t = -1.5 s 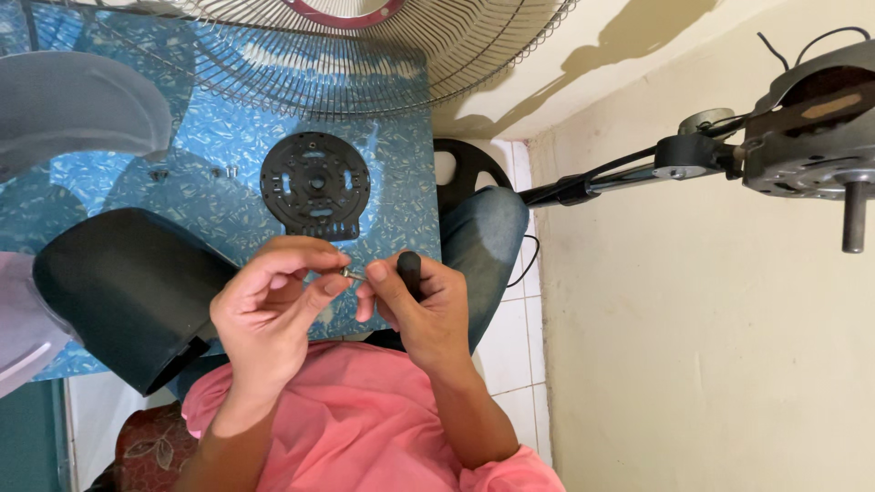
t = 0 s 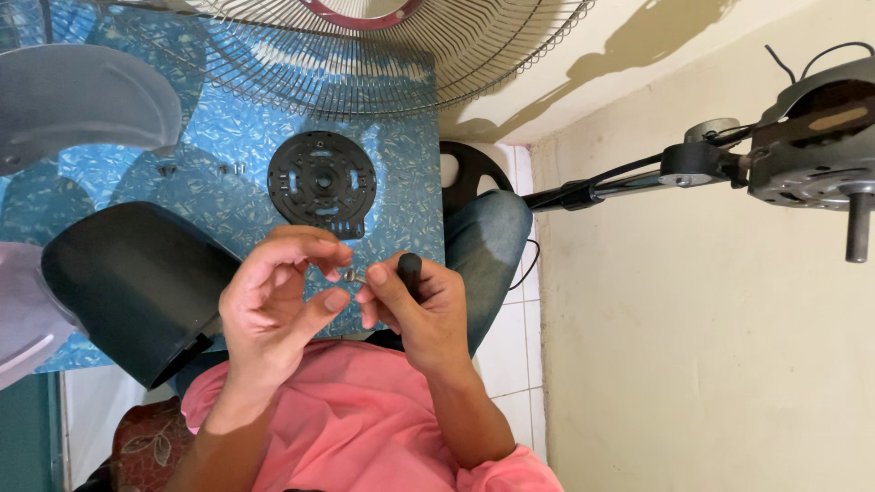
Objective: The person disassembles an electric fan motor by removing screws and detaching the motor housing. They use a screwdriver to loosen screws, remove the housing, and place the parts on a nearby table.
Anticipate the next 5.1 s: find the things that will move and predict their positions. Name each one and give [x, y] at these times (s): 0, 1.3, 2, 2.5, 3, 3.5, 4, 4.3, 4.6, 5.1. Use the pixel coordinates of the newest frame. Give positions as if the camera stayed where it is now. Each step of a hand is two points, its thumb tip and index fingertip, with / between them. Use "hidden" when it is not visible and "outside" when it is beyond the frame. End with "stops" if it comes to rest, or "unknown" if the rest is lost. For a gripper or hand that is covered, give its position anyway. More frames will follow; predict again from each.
black-handled screwdriver: [409, 279] [380, 330] [421, 317] [428, 318] [416, 326] [433, 320] [435, 311] [429, 305] stops
silver bolt with nut: [355, 279] [339, 277] [357, 275] [363, 276] [356, 278] [368, 275] [366, 281] [366, 288] stops
left hand: [343, 292]/[324, 250] [330, 244]/[327, 278] [332, 249]/[347, 252] [325, 270]/[332, 252] [336, 278]/[333, 259] [341, 280]/[335, 251] [345, 281]/[331, 242] [341, 286]/[336, 251] [343, 294]/[353, 269] [352, 295]/[347, 275]
right hand: [380, 268]/[369, 290] [350, 294]/[352, 287] [369, 286]/[374, 279] [374, 288]/[389, 274] [365, 295]/[383, 283] [381, 291]/[395, 278] [389, 286]/[383, 282] [390, 282]/[371, 296] [391, 285]/[373, 303] [384, 286]/[369, 300]

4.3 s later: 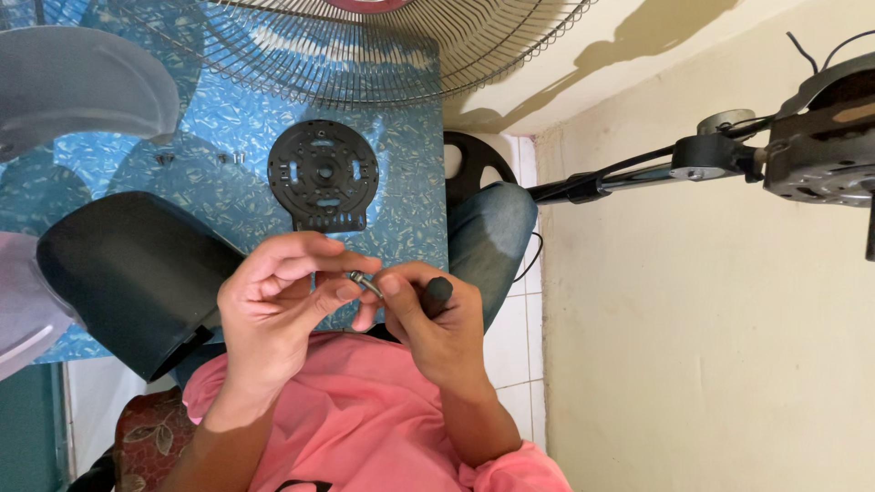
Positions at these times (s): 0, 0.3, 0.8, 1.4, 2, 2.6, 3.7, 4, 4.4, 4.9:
black-handled screwdriver: [431, 301] [430, 298] [425, 299] [421, 299] [416, 299] [400, 299] [370, 297] [367, 291] [370, 288] [378, 282]
silver bolt with nut: [366, 283] [368, 287] [363, 287] [359, 287] [353, 290] [338, 298] [306, 303] [302, 299] [304, 295] [318, 290]
left hand: [341, 280]/[336, 244] [344, 288]/[354, 263] [352, 290]/[347, 269] [344, 287]/[346, 268] [332, 297]/[344, 276] [332, 302]/[322, 277] [299, 311]/[283, 287] [287, 305]/[285, 282] [292, 302]/[287, 278] [302, 296]/[295, 276]
right hand: [391, 277]/[372, 291] [393, 279]/[374, 298] [385, 281]/[369, 295] [382, 282]/[365, 296] [375, 283]/[360, 297] [359, 291]/[345, 303] [324, 293]/[314, 307] [320, 287]/[312, 304] [323, 280]/[315, 299] [334, 274]/[327, 295]

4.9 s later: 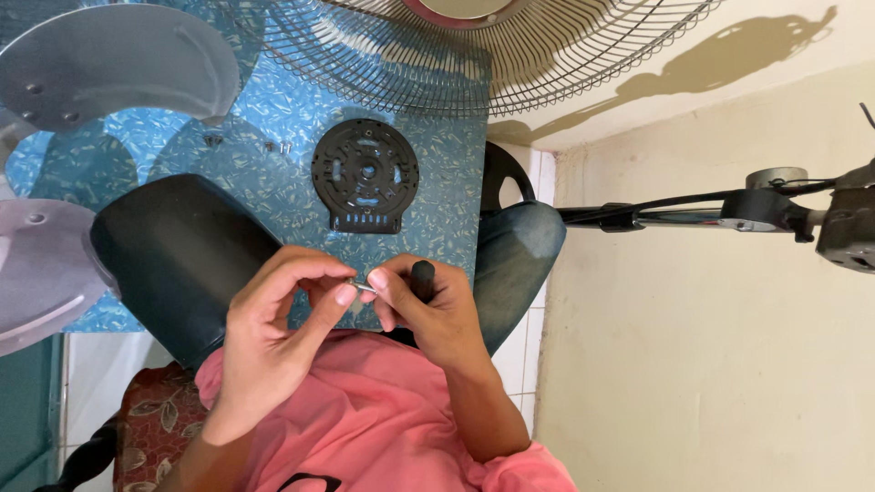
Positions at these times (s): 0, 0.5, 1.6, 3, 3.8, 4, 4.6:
black-handled screwdriver: [421, 286] [430, 284] [426, 262] [422, 236] [449, 246] [444, 250] [419, 250]
silver bolt with nut: [364, 287] [375, 284] [375, 264] [367, 207] [400, 229] [389, 240] [365, 246]
round black plastic motor cover plate: [366, 174] [366, 174] [366, 174] [384, 190] [420, 190] stops
left hand: [350, 292]/[346, 271] [360, 290]/[359, 273] [361, 275]/[362, 255] [357, 220]/[352, 213] [386, 244]/[384, 232] [381, 254]/[366, 229] [366, 263]/[347, 249]
right hand: [380, 272]/[369, 291] [390, 269]/[380, 291] [390, 247]/[381, 270] [420, 238]/[419, 203] [413, 238]/[410, 220] [404, 244]/[398, 230] [380, 241]/[376, 249]

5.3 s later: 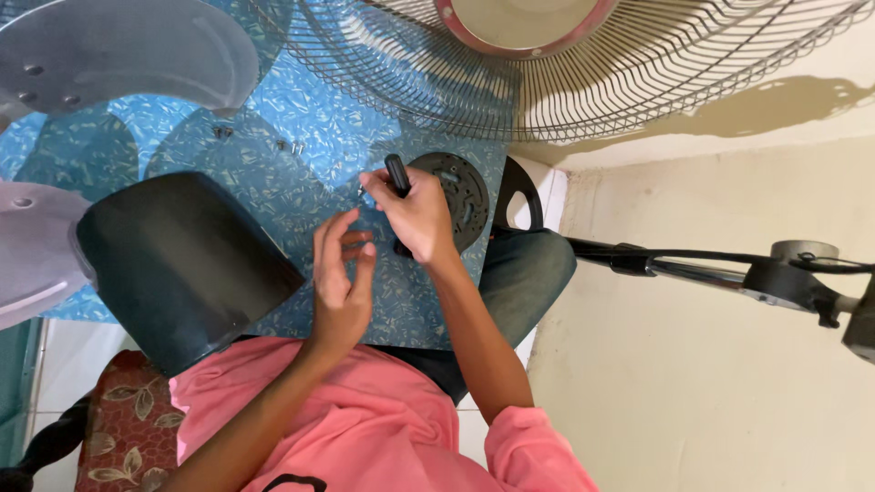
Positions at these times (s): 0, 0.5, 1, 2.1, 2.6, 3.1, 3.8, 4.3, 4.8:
black-handled screwdriver: [401, 184] [383, 163] [394, 183] [670, 412] [730, 439] [778, 410] [785, 398] [790, 401] [825, 410]
left hand: [367, 246]/[356, 213] [362, 225]/[349, 185] [360, 223]/[349, 185] [629, 371]/[647, 366] [750, 411]/[792, 385] [851, 344]/outside [866, 322]/outside [855, 336]/outside [835, 323]/outside
right hand: [363, 177]/[367, 188] [357, 158]/[370, 172] [372, 169]/[379, 179] [676, 420]/[672, 399] [702, 450]/[717, 425] [756, 428]/[788, 422] [765, 415]/[798, 413] [769, 416]/[803, 416] [808, 416]/[844, 425]

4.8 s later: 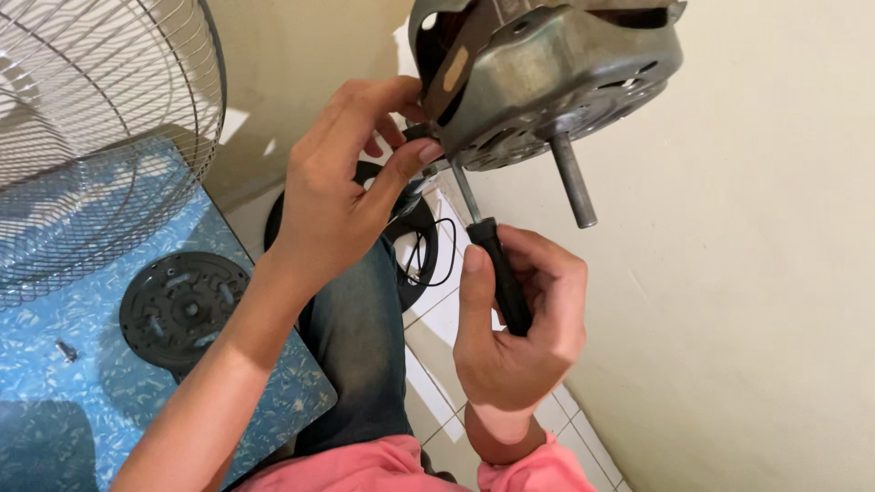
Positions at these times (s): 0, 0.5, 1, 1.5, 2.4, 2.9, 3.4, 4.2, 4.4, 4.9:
black-handled screwdriver: [483, 232] [482, 231] [488, 230] [496, 220] [498, 235] [509, 242] stops
left hand: [432, 145]/[412, 96] [424, 137]/[405, 86] [427, 142]/[408, 90] [435, 141]/[419, 86] [425, 145]/[426, 97] [424, 108]/[442, 112] [425, 104]/[436, 113] [425, 106]/[436, 115] [423, 105]/[437, 113] [423, 113]/[435, 120]
right hand: [473, 251]/[508, 231] [473, 239]/[497, 240] [479, 239]/[507, 235] [496, 225]/[470, 242] [504, 246]/[515, 215] [501, 256]/[530, 223] [506, 258]/[533, 224] [507, 251]/[530, 227] [501, 251]/[529, 229] [511, 262]/[531, 237]

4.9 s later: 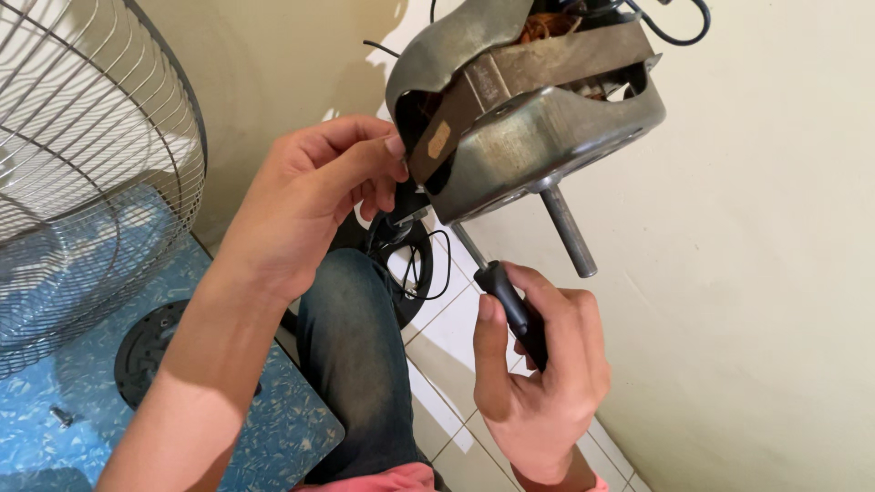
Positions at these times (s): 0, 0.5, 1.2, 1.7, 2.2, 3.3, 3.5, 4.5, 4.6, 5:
black-handled screwdriver: [492, 277] [490, 282] [488, 280] [485, 282] [487, 277] [477, 278] stops
left hand: [385, 148]/[400, 152] [395, 150]/[412, 159] [386, 148]/[406, 158] [384, 142]/[404, 155] [384, 140]/[404, 160] [378, 133]/[399, 158] stops
right hand: [493, 297]/[511, 272] [482, 296]/[517, 273] [485, 290]/[510, 269] [477, 300]/[511, 270] [483, 297]/[514, 264] [471, 299]/[504, 276] [474, 298]/[513, 266] [488, 308]/[512, 278] [479, 305]/[513, 270] [465, 305]/[506, 286]

